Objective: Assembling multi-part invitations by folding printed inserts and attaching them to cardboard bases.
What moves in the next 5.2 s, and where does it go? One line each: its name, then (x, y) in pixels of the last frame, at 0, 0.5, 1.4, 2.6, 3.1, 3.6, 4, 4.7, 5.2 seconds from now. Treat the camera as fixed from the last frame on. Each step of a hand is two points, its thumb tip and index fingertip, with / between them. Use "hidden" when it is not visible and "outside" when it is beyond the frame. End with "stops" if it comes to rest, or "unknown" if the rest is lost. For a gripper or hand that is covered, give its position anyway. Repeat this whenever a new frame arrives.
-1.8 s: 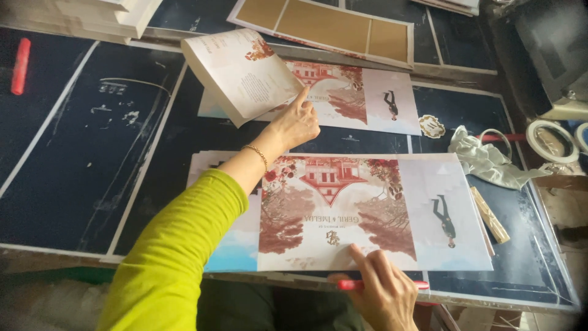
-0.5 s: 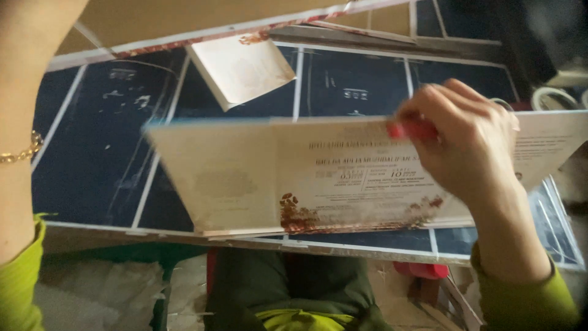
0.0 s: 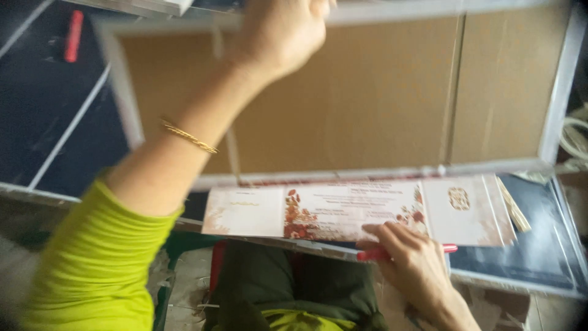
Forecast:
red creasing pen: (407, 252) (397, 255) (397, 219) (347, 218) (485, 146) (488, 166) (549, 260) (478, 193) (506, 217)
three-panel cardboard base: (331, 97) (358, 184) (353, 184) (347, 183) (355, 188) (353, 189) (349, 189) (347, 196) (345, 199)
floral printed insert sheet: (269, 59) (269, 59) (269, 59) (269, 59) (269, 59) (269, 59) (269, 59) (273, 67) (278, 24)
assembled floral invitation: (354, 211) (349, 229) hidden hidden hidden hidden hidden hidden hidden
left hand: (311, 5)/(322, 16) (319, 140)/(319, 123) (278, 178)/(269, 146) (284, 175)/(288, 153) (395, 207)/(393, 173) (398, 207)/(394, 175) (398, 219)/(399, 183) (274, 32)/(275, 14) outside
right hand: (367, 242)/(368, 231) (367, 244)/(365, 231) (359, 211)/(352, 198) (304, 238)/(288, 227) (422, 143)/(429, 144) (423, 155)/(429, 153) (496, 221)/(504, 218) (467, 185)/(481, 186) (471, 191)/(480, 192)

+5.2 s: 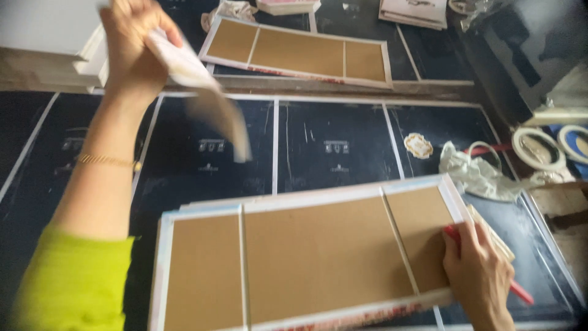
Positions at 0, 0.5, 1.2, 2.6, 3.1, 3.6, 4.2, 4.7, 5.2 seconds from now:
red creasing pen: (489, 265) (429, 268) hidden hidden hidden hidden (516, 272) (514, 271) (510, 272)
three-panel cardboard base: (317, 262) (387, 299) (387, 299) hidden hidden hidden hidden hidden hidden
floral printed insert sheet: (202, 92) (261, 227) (414, 299) (332, 249) (324, 257) (343, 238) (329, 257) (325, 235) (324, 253)
left hand: (174, 52)/(177, 51) outside/(48, 304) (366, 291)/(356, 237) outside (171, 326)/outside outside/(168, 304) outside/(164, 296) (278, 316)/(294, 289) (374, 320)/(386, 284)
right hand: (446, 237)/(456, 236) (384, 263)/(384, 261) (362, 218)/(378, 232) unknown

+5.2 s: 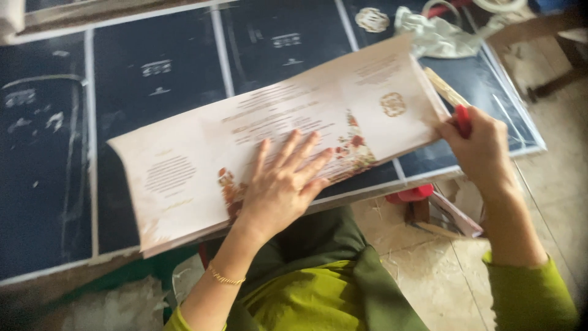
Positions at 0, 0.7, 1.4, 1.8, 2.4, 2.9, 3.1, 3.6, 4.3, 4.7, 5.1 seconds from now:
red creasing pen: (462, 120) (450, 123) (464, 119) (385, 157) (257, 219) (259, 241) (244, 172) (272, 224) (246, 186) hidden hidden
floral printed insert sheet: (283, 145) (272, 146) (288, 136) (306, 128) (275, 146) (231, 155) (247, 144) (254, 147) (275, 136) (281, 139) (283, 132)
left hand: (327, 182)/(334, 150) (407, 83)/(388, 50) (196, 139)/(171, 112) (184, 142)/(161, 117) (131, 163)/(116, 143) (125, 166)/(110, 144) (128, 166)/(110, 144) (131, 170)/(124, 146) (173, 167)/(139, 146) (179, 166)/(144, 143) (184, 164)/(150, 140)
right hand: (444, 126)/(455, 134) (433, 120)/(448, 127) (447, 117)/(459, 126) (451, 107)/(462, 110) (220, 166)/(221, 162) (222, 191)/(229, 186) (209, 130)/(219, 127) (224, 177)/(226, 167) (209, 153)/(201, 141) (352, 71)/(346, 64) (327, 169)/(307, 150)

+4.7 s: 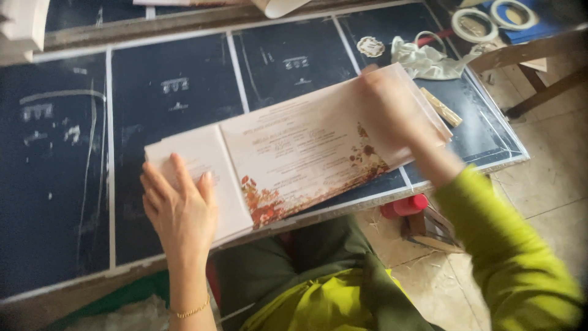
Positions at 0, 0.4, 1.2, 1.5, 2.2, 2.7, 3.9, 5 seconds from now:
red creasing pen: hidden hidden (414, 160) (368, 123) (369, 127) (367, 120) (375, 142) hidden
left hand: (206, 179)/(174, 157) (210, 177)/(179, 154) (357, 184)/(341, 161) (357, 187)/(342, 165) (355, 189)/(340, 166) (339, 184)/(334, 166) (195, 176)/(163, 154) (190, 183)/(169, 158)
right hand: (359, 96)/(353, 90) (339, 183)/(321, 165) (414, 165)/(407, 152) (342, 90)/(348, 88) (342, 94)/(349, 91) (342, 86)/(346, 82) (346, 92)/(344, 88) (377, 83)/(374, 75)

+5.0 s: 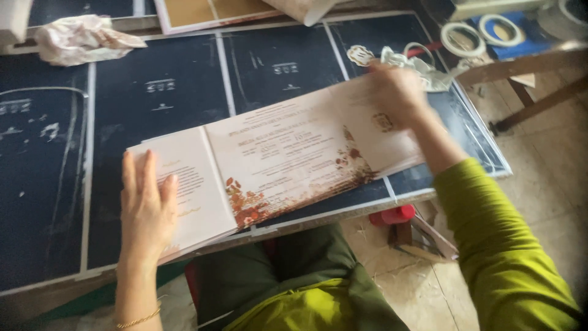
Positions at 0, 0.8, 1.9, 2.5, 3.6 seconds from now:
red creasing pen: hidden (376, 96) hidden (421, 106) (430, 122)
left hand: (171, 178)/(151, 153) (103, 195)/(76, 172) (139, 185)/(137, 164) (184, 168)/(176, 133) (290, 120)/(271, 93)
right hand: (366, 85)/(363, 78) (360, 76)/(356, 71) (221, 211)/(196, 185) (430, 111)/(414, 101) (419, 135)/(431, 138)

